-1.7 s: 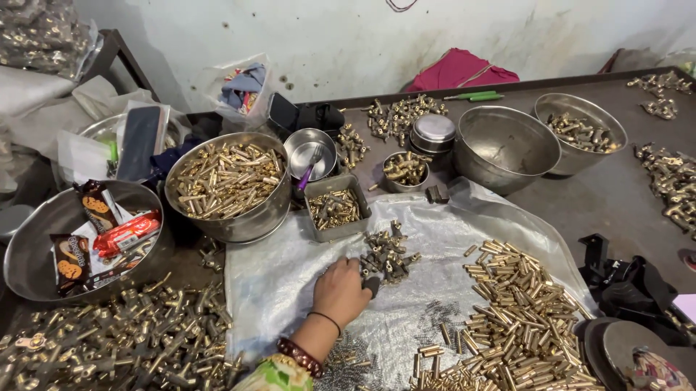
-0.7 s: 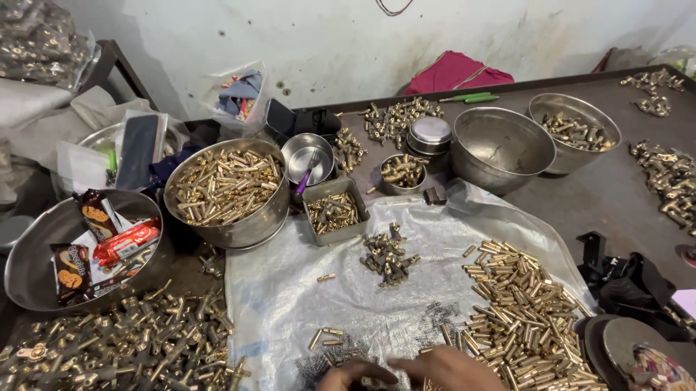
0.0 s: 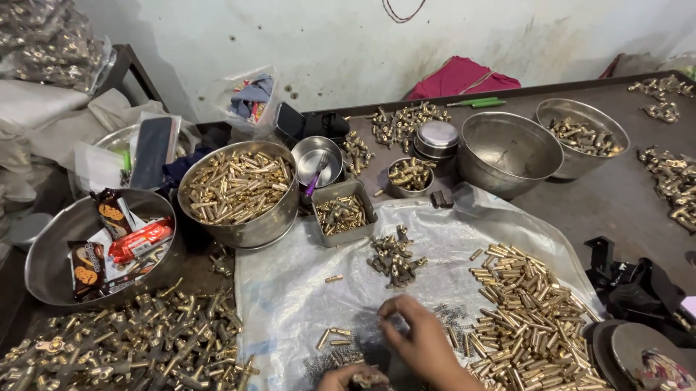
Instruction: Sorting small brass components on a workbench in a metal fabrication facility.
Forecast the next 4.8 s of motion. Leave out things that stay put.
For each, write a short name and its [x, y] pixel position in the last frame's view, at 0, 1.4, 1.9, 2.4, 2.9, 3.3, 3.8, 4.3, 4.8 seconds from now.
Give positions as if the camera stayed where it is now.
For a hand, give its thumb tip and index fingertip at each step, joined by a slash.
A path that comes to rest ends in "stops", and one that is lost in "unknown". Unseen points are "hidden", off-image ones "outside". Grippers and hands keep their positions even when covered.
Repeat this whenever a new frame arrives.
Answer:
bunch of brass valve bodies: [368, 381] [365, 381] [363, 379] [366, 379] [380, 390] [367, 387] [350, 382] stops
left hand: [373, 389]/[379, 375] outside/[382, 376] outside/[380, 373] outside/[375, 374] outside outside [346, 353]/[365, 385] [339, 349]/[362, 382] [339, 348]/[361, 379]
right hand: [389, 325]/[387, 312] [461, 285]/[465, 268] [455, 293]/[453, 278] [399, 376]/[393, 363] [399, 379]/[385, 369] outside/[384, 362] outside/[395, 380] outside/[386, 381] [371, 381]/[369, 369]

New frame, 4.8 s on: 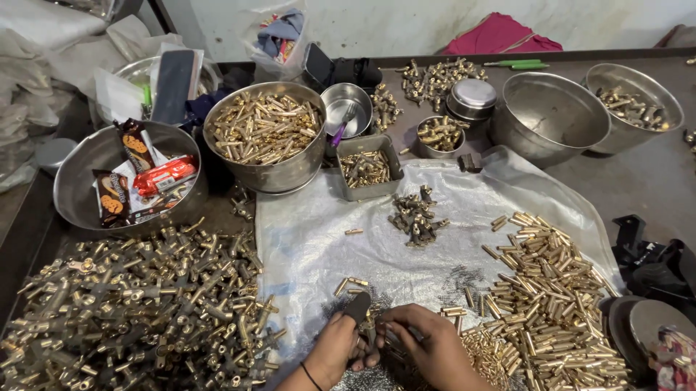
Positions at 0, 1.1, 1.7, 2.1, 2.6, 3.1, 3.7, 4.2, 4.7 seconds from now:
bunch of brass valve bodies: [368, 326] [389, 357] [383, 350] [375, 339] [365, 327] [367, 332] [375, 351] hidden hidden
left hand: [358, 298]/[378, 329] [386, 320]/[412, 316] [382, 332]/[393, 345] [378, 323]/[388, 327] [357, 299]/[376, 330] [350, 307]/[360, 326] [377, 320]/[387, 353] [346, 305]/[360, 308] [335, 296]/[343, 288]
right hand: [390, 330]/[389, 320] [391, 335]/[398, 346] [401, 336]/[396, 321] [430, 324]/[423, 310] [420, 323]/[411, 304] [386, 336]/[386, 324] [390, 341]/[386, 330] [412, 305]/[403, 297] [421, 293]/[413, 282]

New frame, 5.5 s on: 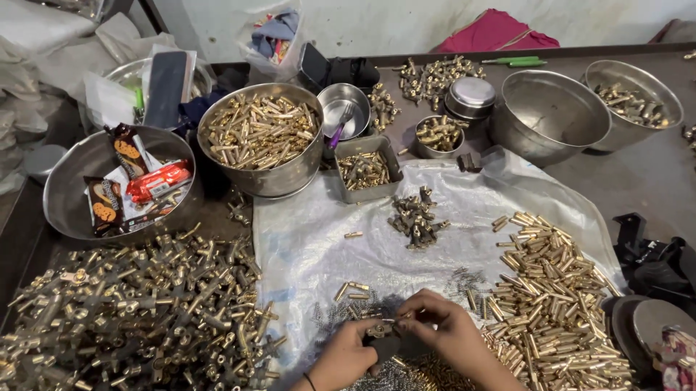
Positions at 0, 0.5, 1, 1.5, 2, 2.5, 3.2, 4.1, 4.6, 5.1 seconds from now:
bunch of brass valve bodies: [380, 330] [380, 339] [371, 335] [361, 331] [367, 332] [371, 355] hidden hidden hidden hidden
bunch of brass valve bodies: hidden hidden hidden hidden hidden hidden [436, 227] [368, 333] [363, 313] [364, 320]
left hand: [385, 351]/[398, 337] [391, 357]/[392, 350] [371, 323]/[383, 336] [353, 303]/[367, 325] [358, 305]/[369, 330] [371, 322]/[383, 342] [361, 308]/[361, 341] [368, 354]/[387, 329] [378, 324]/[379, 304] [379, 329]/[381, 313]
right hand: [413, 314]/[409, 304] [393, 332]/[383, 327] [421, 327]/[416, 313] [397, 327]/[395, 313] [382, 342]/[379, 325] [392, 350]/[393, 339] [441, 239]/[436, 218] [460, 278]/[459, 268] [485, 276]/[486, 263] unknown

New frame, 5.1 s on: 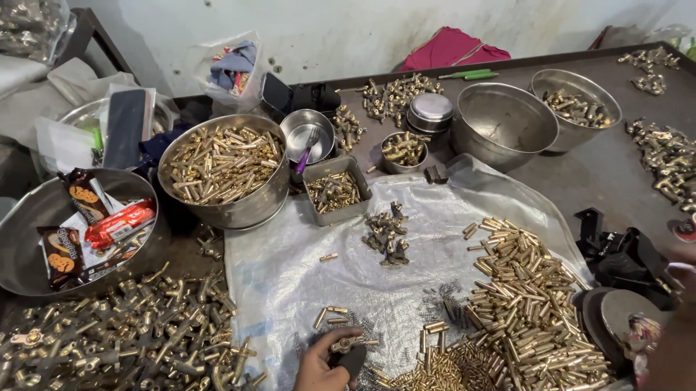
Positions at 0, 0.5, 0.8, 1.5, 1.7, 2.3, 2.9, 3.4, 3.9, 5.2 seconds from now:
bunch of brass valve bodies: [344, 345] [347, 368] [353, 359] [352, 351] [351, 349] [351, 352] [355, 358] [363, 363] hidden [341, 363]
left hand: [360, 354]/[361, 335] [359, 379]/[361, 350] [364, 378]/[370, 354] [367, 360]/[370, 349] [367, 358]/[370, 347] [364, 365]/[371, 349] [364, 368]/[370, 356] [373, 378]/[380, 354] [365, 371]/[363, 361] [333, 332]/[353, 356]

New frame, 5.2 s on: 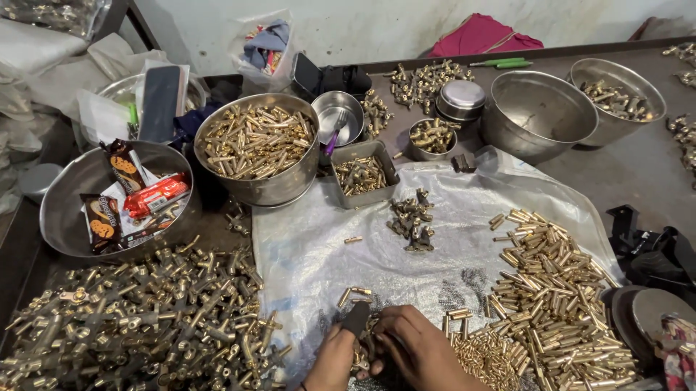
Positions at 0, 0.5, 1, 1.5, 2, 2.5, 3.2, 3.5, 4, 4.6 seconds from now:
bunch of brass valve bodies: [365, 339] [371, 355] [331, 324] [334, 327] [337, 328] [339, 328] [335, 329] [334, 328] hidden hidden
bunch of brass valve bodies: hidden hidden hidden hidden hidden hidden hidden [425, 239] [427, 242] [359, 320]
left hand: [358, 309]/[377, 332] [370, 324]/[384, 329] [326, 306]/[338, 294] [329, 306]/[326, 283] [329, 310]/[333, 284] [330, 311]/[340, 285] [327, 313]/[338, 288] [327, 312]/[340, 290] [344, 309]/[352, 297] [377, 328]/[370, 306]
right hand: [383, 343]/[383, 330] [408, 331]/[415, 315] [516, 279]/[556, 251] [516, 272]/[519, 261] [501, 256]/[497, 247] [514, 236]/[507, 230] [491, 241]/[485, 231] [456, 247]/[486, 201] [425, 249]/[428, 229] [457, 270]/[455, 258]

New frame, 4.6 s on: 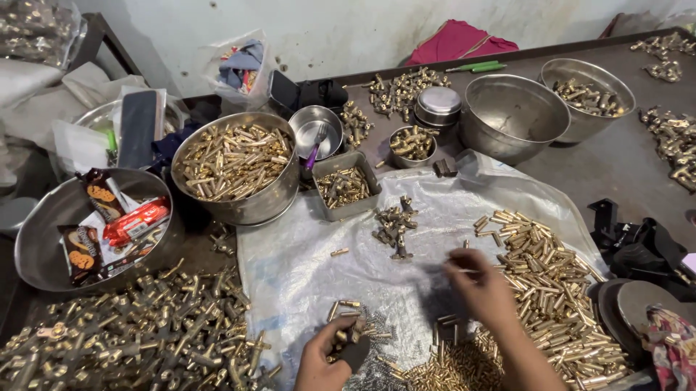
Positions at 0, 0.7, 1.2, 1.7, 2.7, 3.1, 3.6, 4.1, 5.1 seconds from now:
bunch of brass valve bodies: [348, 336] [376, 366] [373, 375] [359, 349] [350, 360] [345, 365] [346, 359] [358, 368] [361, 389]
small brass sleeve: [465, 244] [465, 244] [465, 244] [451, 247] hidden hidden hidden hidden hidden
left hand: [365, 343]/[358, 320] [395, 373]/[392, 365] [387, 381]/[389, 360] [379, 353]/[381, 343] [385, 368]/[388, 366] [353, 338]/[367, 339] [343, 333]/[362, 340] [350, 333]/[370, 350] [363, 350]/[373, 347]
right hand: [441, 277]/[439, 264] [461, 277]/[465, 263] [399, 368]/[395, 358] [455, 256]/[461, 250] [383, 358]/[376, 346] [460, 317]/[455, 303] [435, 357]/[431, 341] [382, 364]/[379, 351] [385, 377]/[392, 363]

